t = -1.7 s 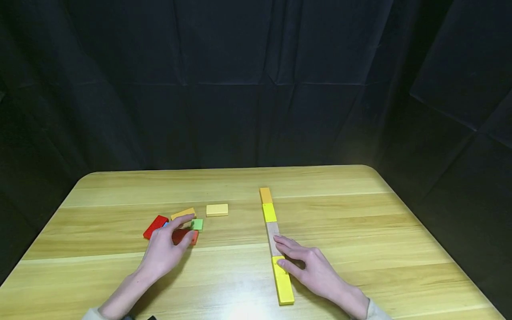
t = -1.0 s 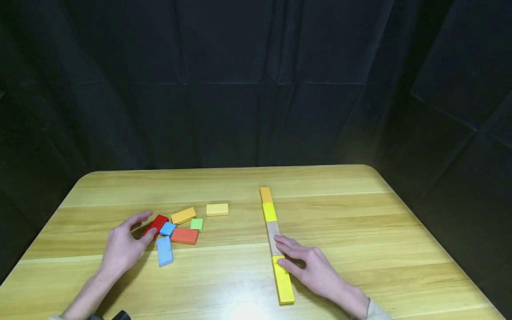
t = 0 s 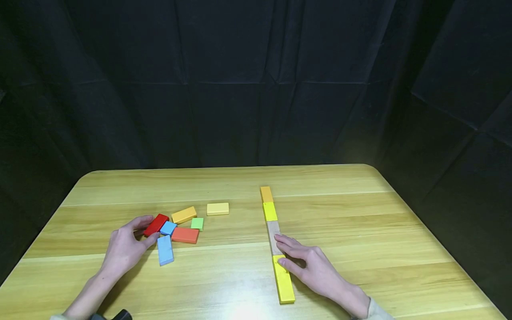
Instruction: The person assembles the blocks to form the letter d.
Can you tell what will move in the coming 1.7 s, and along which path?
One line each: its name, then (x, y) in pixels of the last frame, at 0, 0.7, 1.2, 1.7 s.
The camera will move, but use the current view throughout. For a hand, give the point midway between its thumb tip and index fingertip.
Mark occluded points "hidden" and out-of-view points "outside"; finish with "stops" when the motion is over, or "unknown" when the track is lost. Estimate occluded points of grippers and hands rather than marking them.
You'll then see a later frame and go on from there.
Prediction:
dark red rectangular block: (157, 225) (154, 223) (167, 222) hidden
left hand: (170, 223) (167, 220) (180, 220) unknown

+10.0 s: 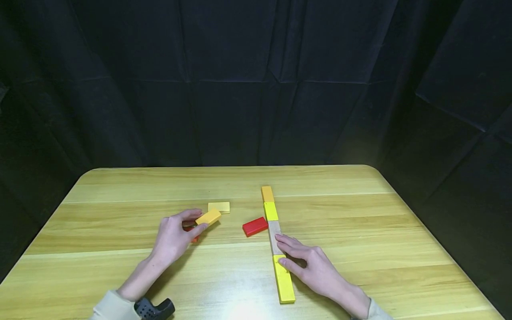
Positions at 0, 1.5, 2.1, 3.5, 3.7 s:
orange rectangular block: (209, 218) (225, 235) (228, 237) (233, 235) (233, 236)
left hand: (217, 217) (234, 232) (233, 235) (240, 233) unknown

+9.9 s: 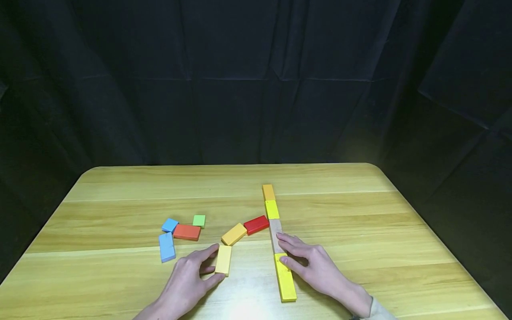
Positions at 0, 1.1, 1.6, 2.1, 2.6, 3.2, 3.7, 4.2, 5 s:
coral red rectangular block: (187, 232) (187, 232) (184, 230) (184, 231) (186, 233) (194, 239) (207, 251) (222, 271) (230, 297)
left hand: (234, 256) (204, 229) (197, 226) (197, 226) (201, 228) (210, 235) (221, 246) (237, 265) (245, 289)

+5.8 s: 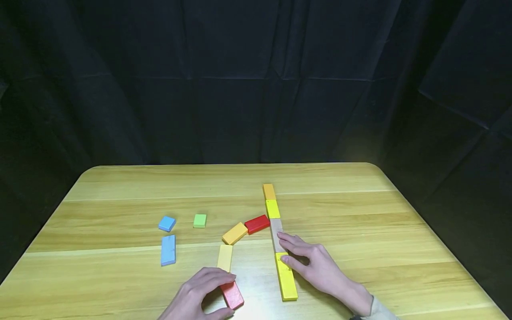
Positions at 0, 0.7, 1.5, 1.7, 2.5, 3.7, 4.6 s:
long blue rectangular block: (168, 250) (168, 250) (168, 250) (167, 247) (177, 250) (209, 265) (258, 298)
left hand: (247, 287) (237, 270) (196, 238) (193, 236) (197, 239) (227, 258) (276, 289)

